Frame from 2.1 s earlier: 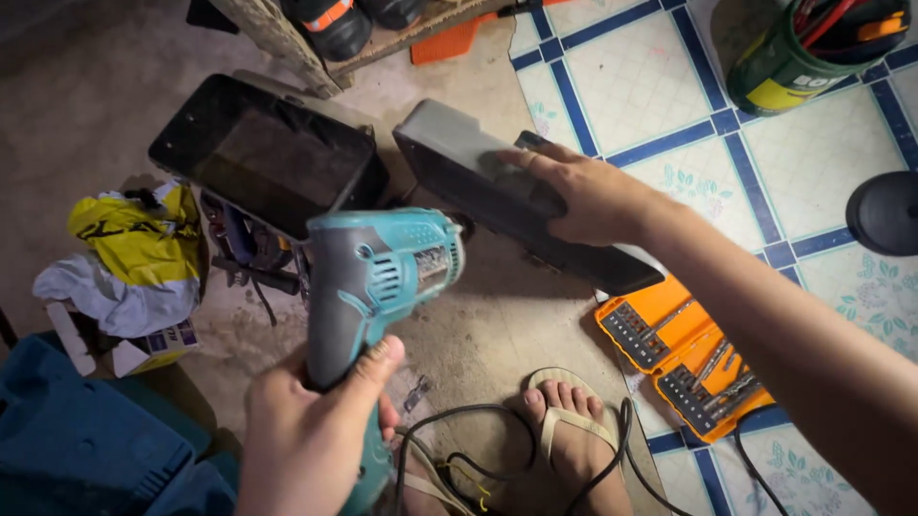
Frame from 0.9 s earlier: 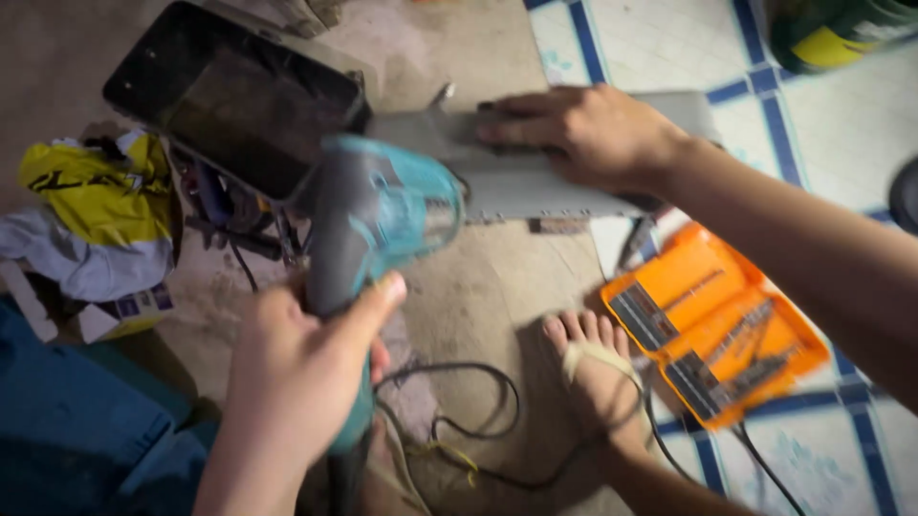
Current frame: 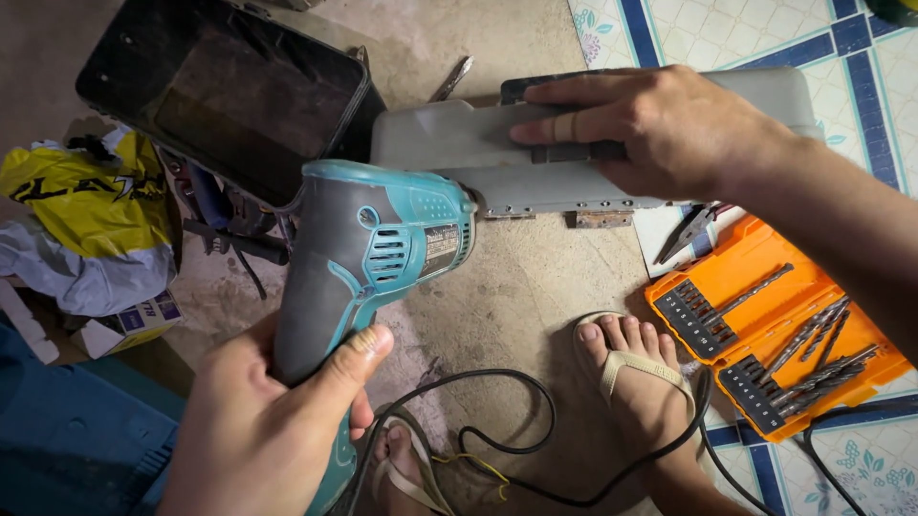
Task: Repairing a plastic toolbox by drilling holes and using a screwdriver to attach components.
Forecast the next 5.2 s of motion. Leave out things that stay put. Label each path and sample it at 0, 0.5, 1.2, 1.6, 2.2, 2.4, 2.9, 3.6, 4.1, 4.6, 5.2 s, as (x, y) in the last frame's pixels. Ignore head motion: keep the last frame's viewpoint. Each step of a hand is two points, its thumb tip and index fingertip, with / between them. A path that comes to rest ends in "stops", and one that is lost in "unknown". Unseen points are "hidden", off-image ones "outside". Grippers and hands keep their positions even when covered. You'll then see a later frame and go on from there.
teal corded electric drill: (369, 247) (369, 241) (500, 255) (627, 164) (624, 144) (652, 131) (648, 164) (632, 183) (612, 175) (590, 165) (615, 175)
gray plastic toolbox lid: (581, 158) (584, 139) (577, 147) (668, 173) (664, 172) (679, 168) (650, 175) (648, 190) (635, 178) (622, 177) (625, 175)
left hand: (379, 344)/(364, 356) (384, 340)/(363, 355) (478, 325)/(431, 306) (449, 272)/(412, 240) (423, 204)/(405, 180) (469, 229)/(450, 197) (544, 216)/(528, 166) (535, 225)/(524, 166) (523, 231)/(512, 171) (501, 220)/(485, 167) (526, 227)/(519, 168)
right hand: (588, 159)/(515, 138) (604, 349)/(595, 310) (604, 349)/(595, 315) (586, 330)/(600, 312) (585, 335)/(598, 320) (585, 333)/(597, 319) (586, 331)/(594, 320) (604, 152)/(568, 98) (624, 141)/(598, 68) (619, 118)/(592, 69) (619, 130)/(587, 61)

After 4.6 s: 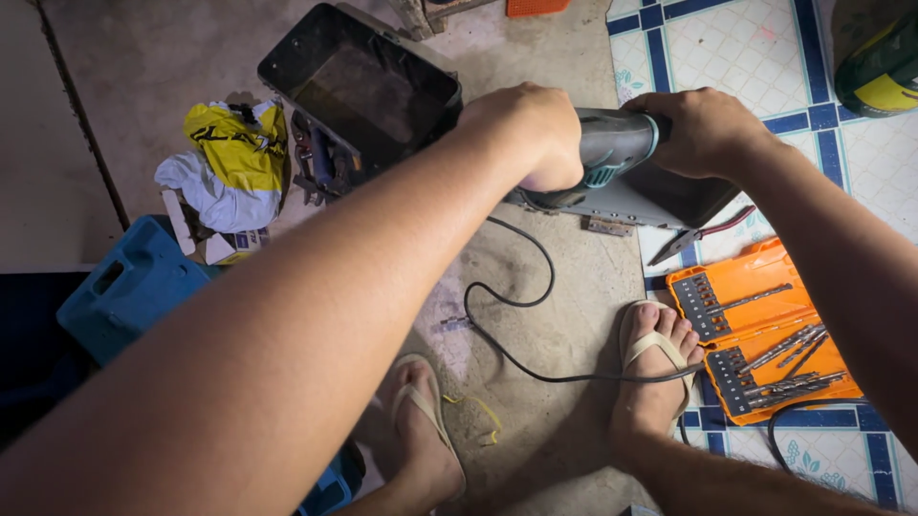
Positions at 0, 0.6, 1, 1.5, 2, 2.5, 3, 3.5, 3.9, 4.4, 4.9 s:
teal corded electric drill: (608, 143) (624, 152) (623, 146) (612, 144) (622, 143) (624, 140) (627, 140) (621, 137) (615, 137) (614, 131) (625, 145)
left hand: (542, 169)/(536, 142) (558, 179)/(559, 146) (554, 178)/(555, 148) (551, 173)/(549, 146) (559, 172)/(556, 144) (561, 175)/(560, 144) (558, 175)/(557, 144) (559, 165)/(556, 135) (552, 163)/(550, 137) (552, 161)/(545, 133) (562, 177)/(554, 146)
right hand: (640, 146)/(624, 110) (640, 157)/(621, 104) (637, 155)/(622, 106) (640, 142)/(624, 98) (643, 143)/(627, 97) (645, 147)/(627, 96) (646, 143)/(629, 93) (645, 143)/(628, 97) (640, 139)/(626, 99) (648, 131)/(634, 99) (653, 127)/(636, 94)

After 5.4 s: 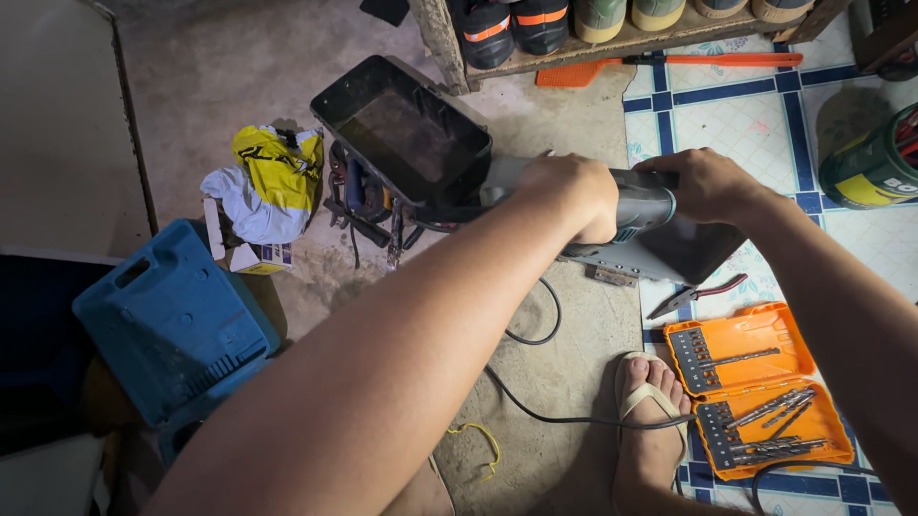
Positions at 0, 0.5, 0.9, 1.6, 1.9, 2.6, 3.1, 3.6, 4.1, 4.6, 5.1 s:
teal corded electric drill: (637, 206) (618, 203) (626, 207) (634, 213) (629, 207) (624, 199) (622, 198) (623, 203) (525, 208) (491, 229) (507, 219)
gray plastic toolbox lid: (653, 247) (647, 243) (651, 244) (655, 253) (656, 248) (651, 242) (650, 240) (644, 244) (606, 220) stops
left hand: (577, 227)/(574, 207) (563, 229)/(559, 206) (570, 234)/(564, 209) (566, 232)/(566, 209) (569, 233)/(569, 208) (559, 228)/(563, 204) (559, 224)/(561, 201) (566, 241)/(566, 224) (503, 266)/(478, 244) (484, 280)/(457, 281) (502, 265)/(478, 266)

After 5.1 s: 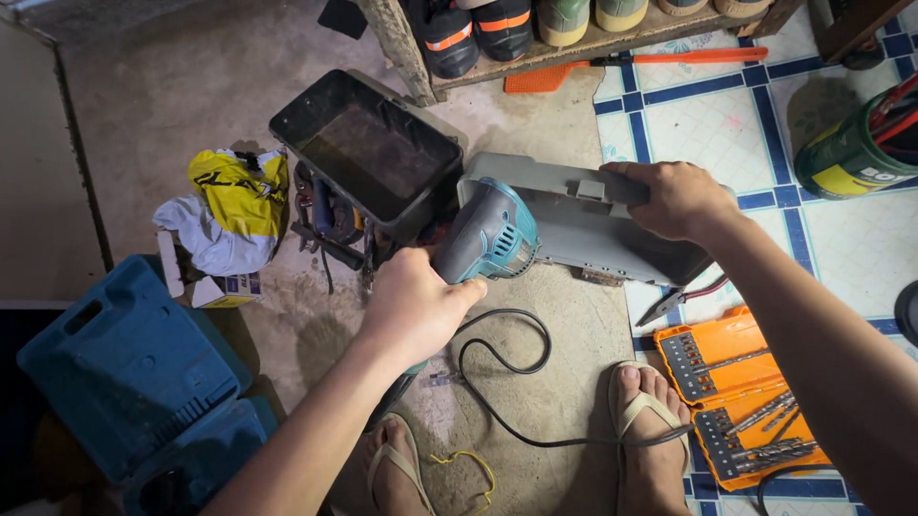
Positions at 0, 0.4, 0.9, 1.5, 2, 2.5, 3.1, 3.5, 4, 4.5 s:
teal corded electric drill: (483, 236) (485, 233) (497, 231) (506, 234) (519, 233) (522, 234) (511, 220) (519, 217) (486, 253) (549, 228)
left hand: (481, 286)/(457, 288) (483, 284)/(457, 289) (491, 281)/(471, 277) (501, 284)/(474, 285) (510, 283)/(476, 286) (514, 284)/(484, 276) (509, 267)/(497, 277) (521, 245)/(500, 272) (488, 307)/(489, 310) (536, 287)/(526, 304)
right hand: (635, 210)/(605, 165) (631, 212)/(600, 168) (623, 212)/(597, 170) (621, 212)/(594, 173) (620, 209)/(593, 170) (621, 216)/(588, 173) (615, 213)/(585, 176) (616, 219)/(584, 179) (614, 221)/(585, 183) (607, 236)/(622, 192)

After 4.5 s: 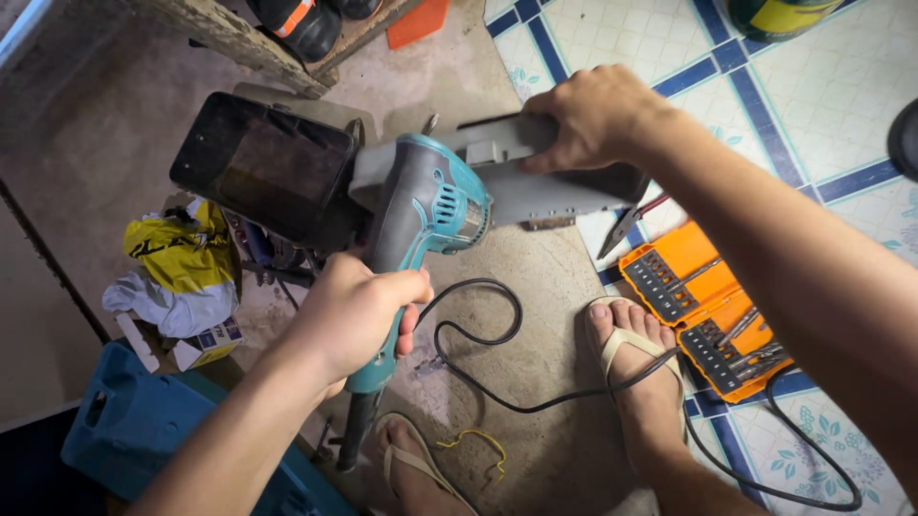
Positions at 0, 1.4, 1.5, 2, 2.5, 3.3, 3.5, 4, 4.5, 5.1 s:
teal corded electric drill: (422, 212) (446, 220) (446, 221) (446, 219) (449, 221) (459, 216) (470, 217) (491, 214) (517, 212) (540, 217)
gray plastic toolbox lid: (511, 169) (515, 178) (514, 179) (514, 180) (516, 181) (517, 184) (522, 186) (542, 186) (582, 186) (607, 195)
left hand: (426, 286)/(425, 304) (437, 295)/(437, 305) (439, 296)/(439, 306) (440, 288)/(432, 313) (443, 297)/(441, 308) (445, 289)/(429, 314) (449, 286)/(429, 310) (461, 272)/(432, 291) (479, 265)/(449, 282) (498, 260)/(470, 279)
right hand: (527, 172)/(536, 111) (493, 159)/(528, 131) (494, 161)/(528, 131) (494, 163)/(526, 130) (495, 164)/(525, 130) (497, 166)/(527, 131) (499, 166)/(525, 131) (502, 148)/(524, 135) (505, 145)/(528, 129) (512, 147)/(538, 134)

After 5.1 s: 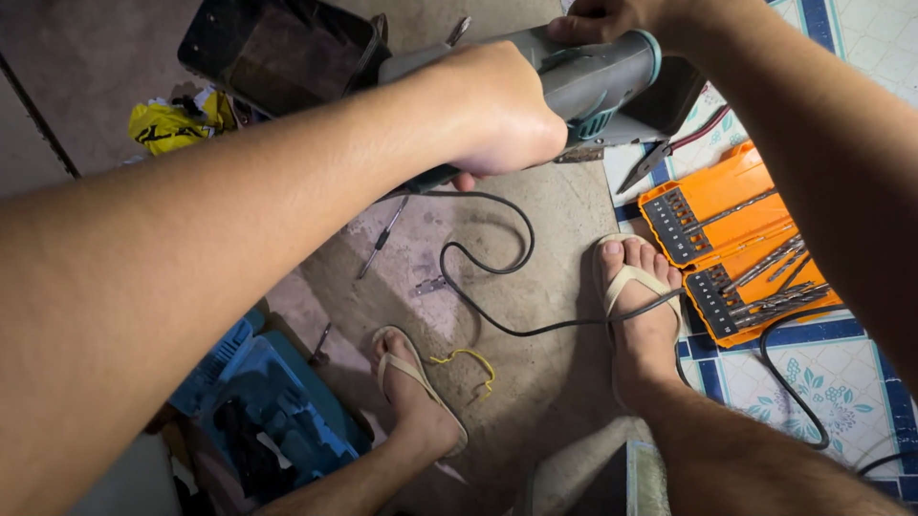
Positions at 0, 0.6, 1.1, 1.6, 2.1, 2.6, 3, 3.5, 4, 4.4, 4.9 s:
teal corded electric drill: (585, 92) (577, 90) (539, 95) (519, 92) (507, 93) (504, 90) (500, 91) (502, 91) (508, 92) (499, 88) (436, 99)
gray plastic toolbox lid: (653, 107) (647, 102) (618, 102) (604, 94) (591, 91) (588, 89) (585, 86) (584, 88) (589, 89) (582, 90) (546, 77)
left hand: (531, 140)/(496, 162) (525, 144)/(495, 166) (497, 158)/(477, 172) (479, 163)/(466, 173) (476, 167)/(460, 181) (471, 167)/(457, 178) (469, 165)/(456, 177) (470, 164)/(456, 178) (472, 168)/(453, 180) (470, 162)/(456, 174) (432, 177)/(431, 195)
right hand: (556, 40)/(586, 30) (555, 42)/(581, 25) (564, 32)/(586, 14) (582, 14)/(592, 0) (574, 18)/(590, 11) (567, 17)/(590, 10) (566, 16)/(589, 9) (566, 16)/(590, 12) (565, 19)/(589, 13) (570, 10)/(585, 4) (551, 38)/(590, 13)

